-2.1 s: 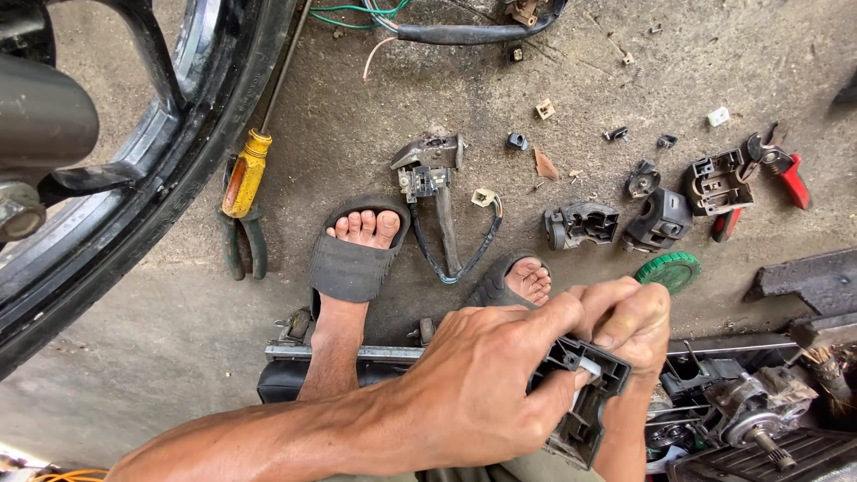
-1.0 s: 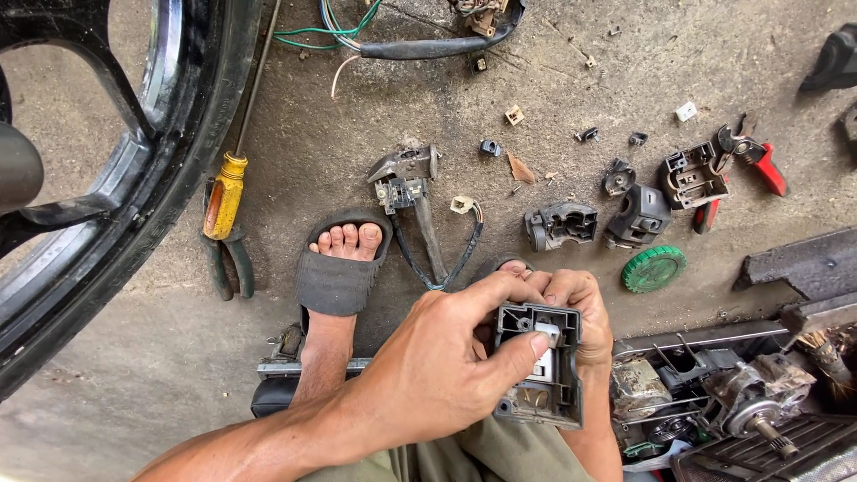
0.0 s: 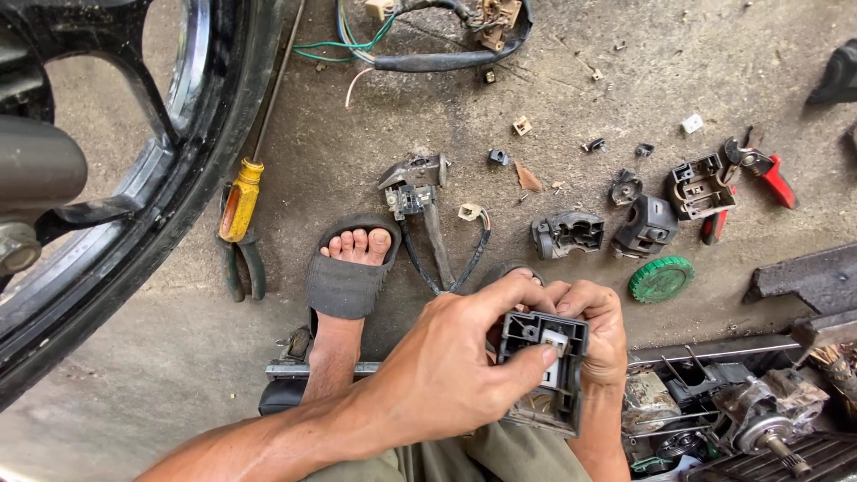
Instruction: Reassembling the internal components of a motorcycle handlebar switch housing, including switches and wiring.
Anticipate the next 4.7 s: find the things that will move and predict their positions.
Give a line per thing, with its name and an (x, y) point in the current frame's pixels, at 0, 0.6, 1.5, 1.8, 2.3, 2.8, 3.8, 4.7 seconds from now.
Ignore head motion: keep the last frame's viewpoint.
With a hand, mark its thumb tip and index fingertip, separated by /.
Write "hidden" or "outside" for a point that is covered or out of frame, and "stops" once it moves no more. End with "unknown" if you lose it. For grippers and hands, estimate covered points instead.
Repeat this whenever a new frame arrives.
black switch housing half with white insert: (544, 368) (536, 368) (495, 404) (511, 406) (504, 411) (504, 402) (502, 400) (556, 352)
left hand: (542, 350)/(547, 326) (552, 356)/(560, 331) (486, 371)/(502, 357) (514, 384)/(512, 357) (499, 388)/(499, 355) (502, 378)/(497, 347) (503, 379)/(500, 348) (585, 338)/(597, 306)
right hand: (563, 340)/(565, 320) (570, 344)/(572, 328) (557, 410)/(560, 392) (559, 408)/(557, 388) (555, 410)/(556, 391) (561, 400)/(555, 384) (549, 397)/(550, 384) (571, 364)/(603, 278)

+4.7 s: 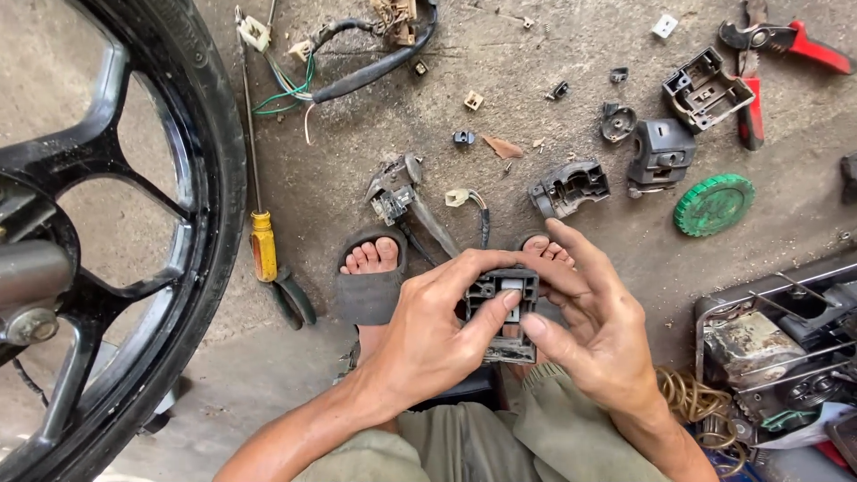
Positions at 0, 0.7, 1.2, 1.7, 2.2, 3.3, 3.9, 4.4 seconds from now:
left hand: (513, 294)/(524, 260) (501, 284)/(510, 264) (498, 284)/(506, 259) (510, 292)/(512, 255) (515, 305)/(520, 257) (505, 301)/(504, 271) (498, 304)/(497, 275) (495, 290)/(495, 249)
right hand: (528, 323)/(555, 228) (543, 292)/(545, 220) (531, 300)/(549, 216) (528, 314)/(574, 225) (530, 325)/(571, 247) (509, 324)/(510, 263) (503, 327)/(504, 266) (501, 321)/(511, 267)

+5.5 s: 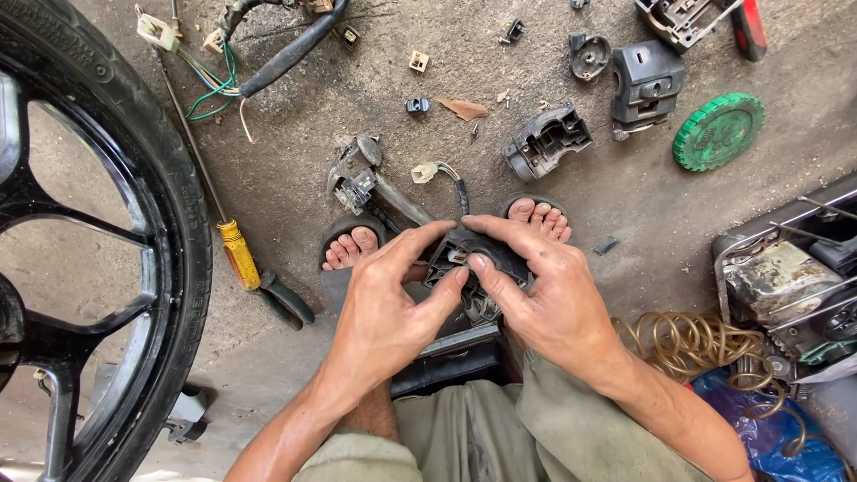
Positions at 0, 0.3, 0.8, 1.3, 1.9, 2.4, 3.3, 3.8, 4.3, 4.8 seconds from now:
black switch housing half with white insert: (474, 270) (477, 267) (478, 267) (475, 274) (476, 276) (483, 268) (480, 278) (487, 269) (480, 255) (496, 274)
left hand: (458, 273)/(460, 228) (459, 262)/(461, 236) (457, 262)/(462, 240) (457, 266)/(458, 248) (459, 267)/(462, 245) (470, 272)/(467, 245) (453, 275)/(459, 254) (460, 269)/(467, 243) (462, 260)/(450, 220) (465, 291)/(482, 259)
right hand: (476, 262)/(471, 223) (477, 259)/(466, 225) (480, 261)/(469, 227) (479, 271)/(466, 236) (479, 271)/(469, 238) (486, 264)/(474, 225) (480, 278)/(469, 242) (484, 268)/(474, 239) (488, 256)/(485, 204) (494, 272)/(497, 228)

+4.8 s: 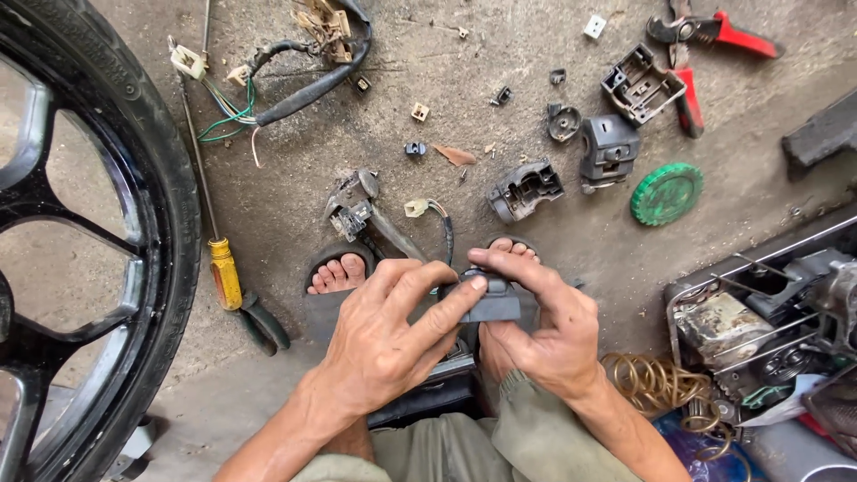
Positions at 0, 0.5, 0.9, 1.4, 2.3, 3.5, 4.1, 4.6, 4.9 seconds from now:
black switch housing half with white insert: (487, 297) (489, 320) (467, 326) (461, 321) (468, 323) (460, 330) (462, 331) (463, 319) (463, 317)
left hand: (460, 311)/(478, 282) (456, 336)/(465, 307) (452, 314)/(455, 275) (444, 312)/(442, 269) (450, 310)/(455, 273) (453, 310)/(447, 286) (457, 312)/(446, 290) (454, 300)/(439, 286) (453, 296)/(438, 284)
right hand: (484, 297)/(489, 258) (489, 324)/(495, 289) (510, 408)/(482, 266) (517, 389)/(483, 275) (520, 408)/(470, 257) (467, 393)/(490, 274) (492, 395)/(476, 280) (490, 373)/(480, 270) (490, 370)/(478, 264)

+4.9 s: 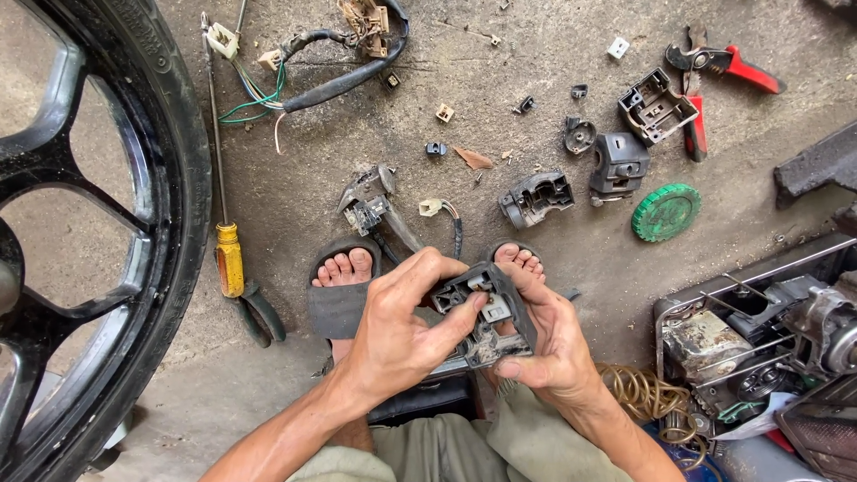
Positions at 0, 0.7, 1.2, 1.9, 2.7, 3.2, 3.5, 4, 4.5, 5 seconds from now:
black switch housing half with white insert: (485, 316) (489, 336) (492, 331) (488, 327) (493, 299) (494, 301) (493, 297) stops
left hand: (482, 294)/(467, 282) (485, 317)/(470, 302) (488, 315)/(471, 301) (483, 313)/(470, 294) (493, 299)/(482, 291) (481, 291)/(476, 288) (476, 291)/(477, 283) (466, 292)/(466, 285) (470, 291)/(465, 288) (472, 298)/(466, 291)
right hand: (508, 370)/(495, 266) (501, 392)/(482, 278) (514, 384)/(480, 272) (509, 385)/(480, 260) (489, 365)/(519, 249) (483, 366)/(514, 256) (487, 361)/(513, 255) (485, 356)/(502, 255) (481, 358)/(497, 256) (475, 356)/(495, 260)

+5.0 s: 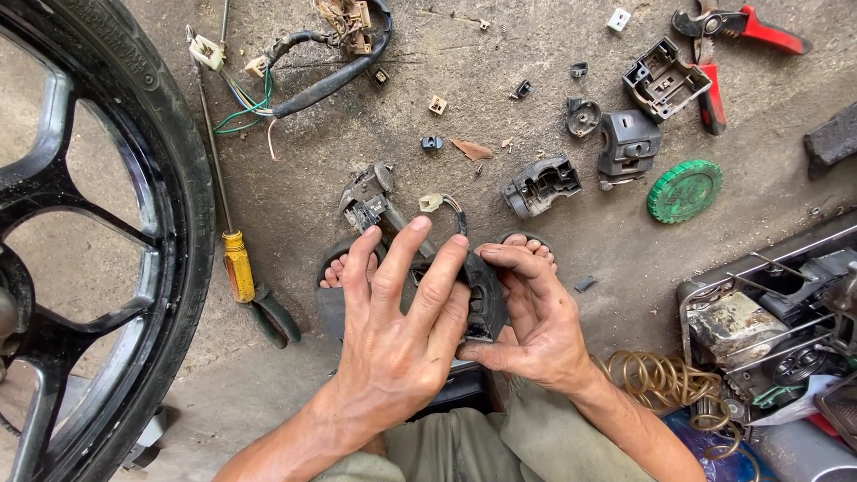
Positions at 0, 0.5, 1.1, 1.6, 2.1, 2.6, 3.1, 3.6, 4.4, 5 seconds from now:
black switch housing half with white insert: (478, 296) (476, 299) (476, 288) (474, 285) (457, 289) (454, 288) (409, 265) (426, 266) (560, 213) outside
black-sleeved wiring harness with switch and green wires: (325, 86) (325, 86) (325, 86) (325, 86) (325, 86) (325, 86) (325, 86) (325, 86) (325, 83) outside
left hand: (456, 300)/(453, 292) (456, 304)/(452, 292) (457, 317)/(456, 290) (418, 278)/(408, 228) (455, 279)/(450, 241) (444, 292)/(442, 238) (361, 238)/(405, 196) (391, 234)/(416, 199) outside outside
right hand: (471, 356)/(489, 256) (468, 363)/(486, 257) (494, 346)/(495, 241) (498, 341)/(497, 236) (470, 349)/(490, 245) (470, 350)/(484, 243) (414, 321)/(441, 230) (495, 212)/(435, 195) (646, 199)/(575, 173) outside

